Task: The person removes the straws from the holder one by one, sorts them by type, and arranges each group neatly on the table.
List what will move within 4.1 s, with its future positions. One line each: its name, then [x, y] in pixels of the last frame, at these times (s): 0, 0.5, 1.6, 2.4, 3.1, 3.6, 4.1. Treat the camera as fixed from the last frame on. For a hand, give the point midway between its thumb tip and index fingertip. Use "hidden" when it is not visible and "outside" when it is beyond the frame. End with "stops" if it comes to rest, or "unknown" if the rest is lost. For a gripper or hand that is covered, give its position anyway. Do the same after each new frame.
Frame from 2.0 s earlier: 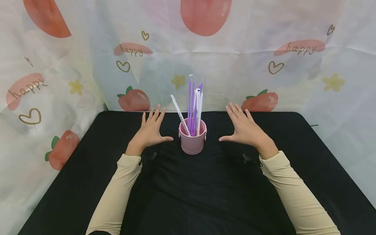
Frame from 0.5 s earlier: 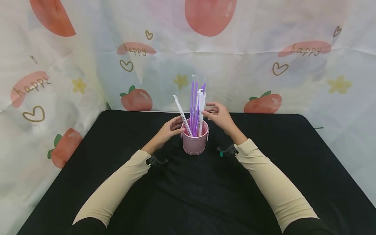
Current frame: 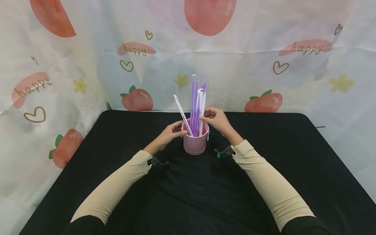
white paper-wrapped straw: [202, 115] [204, 113] [206, 107] [206, 98] [211, 88] [224, 92] [235, 104]
right hand: [207, 116] [208, 115] [210, 106] [210, 97] [215, 87] [227, 90] [239, 102]

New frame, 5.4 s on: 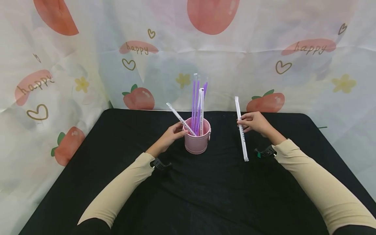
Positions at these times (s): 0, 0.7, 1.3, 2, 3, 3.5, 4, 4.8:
white paper-wrapped straw: [241, 129] [239, 135] [239, 137] stops
white paper-wrapped straw: [202, 114] [202, 114] [202, 114] [202, 114] [202, 114] [202, 114] [202, 114] [208, 107]
right hand: [244, 122] [242, 127] [243, 130] [245, 127] [214, 113] [210, 114] [207, 117] [211, 107]

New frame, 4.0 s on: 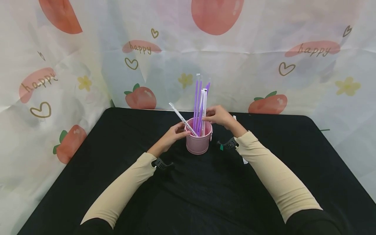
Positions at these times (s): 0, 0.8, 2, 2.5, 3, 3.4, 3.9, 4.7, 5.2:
white paper-wrapped straw: [204, 114] [210, 108] [216, 87] [225, 86] [242, 103] [252, 114] [255, 127] [252, 132] [250, 135]
right hand: [209, 118] [213, 107] [219, 87] [229, 88] [245, 102] [254, 111] [257, 122] [255, 126] [254, 129]

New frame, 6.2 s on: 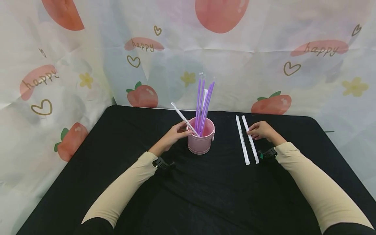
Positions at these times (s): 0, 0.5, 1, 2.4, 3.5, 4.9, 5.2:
purple straw in clear wrapper: [206, 110] [206, 110] [206, 110] [206, 110] [206, 109] [226, 84] [236, 80]
right hand: [254, 133] [258, 133] [262, 128] [222, 112] [210, 117] [228, 90] [237, 85]

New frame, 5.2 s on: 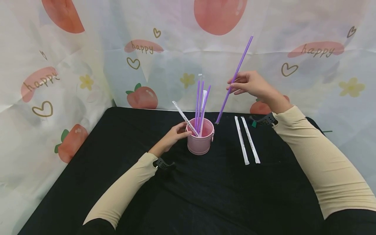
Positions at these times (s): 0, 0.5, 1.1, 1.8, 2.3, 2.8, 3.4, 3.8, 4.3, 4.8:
purple straw in clear wrapper: [234, 81] [256, 89] [278, 112] [292, 132] [288, 138] [284, 141] [280, 142] stops
right hand: [235, 86] [257, 93] [281, 111] [293, 129] [290, 132] [286, 137] [287, 137] [289, 132] [288, 116] [263, 108]

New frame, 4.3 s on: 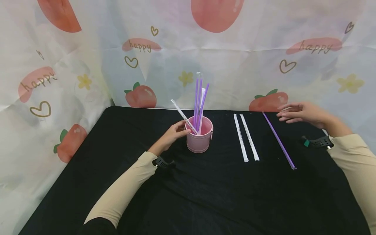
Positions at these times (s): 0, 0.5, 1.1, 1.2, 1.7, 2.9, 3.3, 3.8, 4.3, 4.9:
white paper-wrapped straw: [201, 112] [201, 112] [201, 112] [201, 112] [201, 112] [202, 113] [205, 110] [212, 101] [226, 83] [244, 108]
right hand: [286, 113] [261, 105] [228, 110] [225, 110] [217, 108] [206, 116] [209, 110] [216, 97] [230, 81] [247, 103]

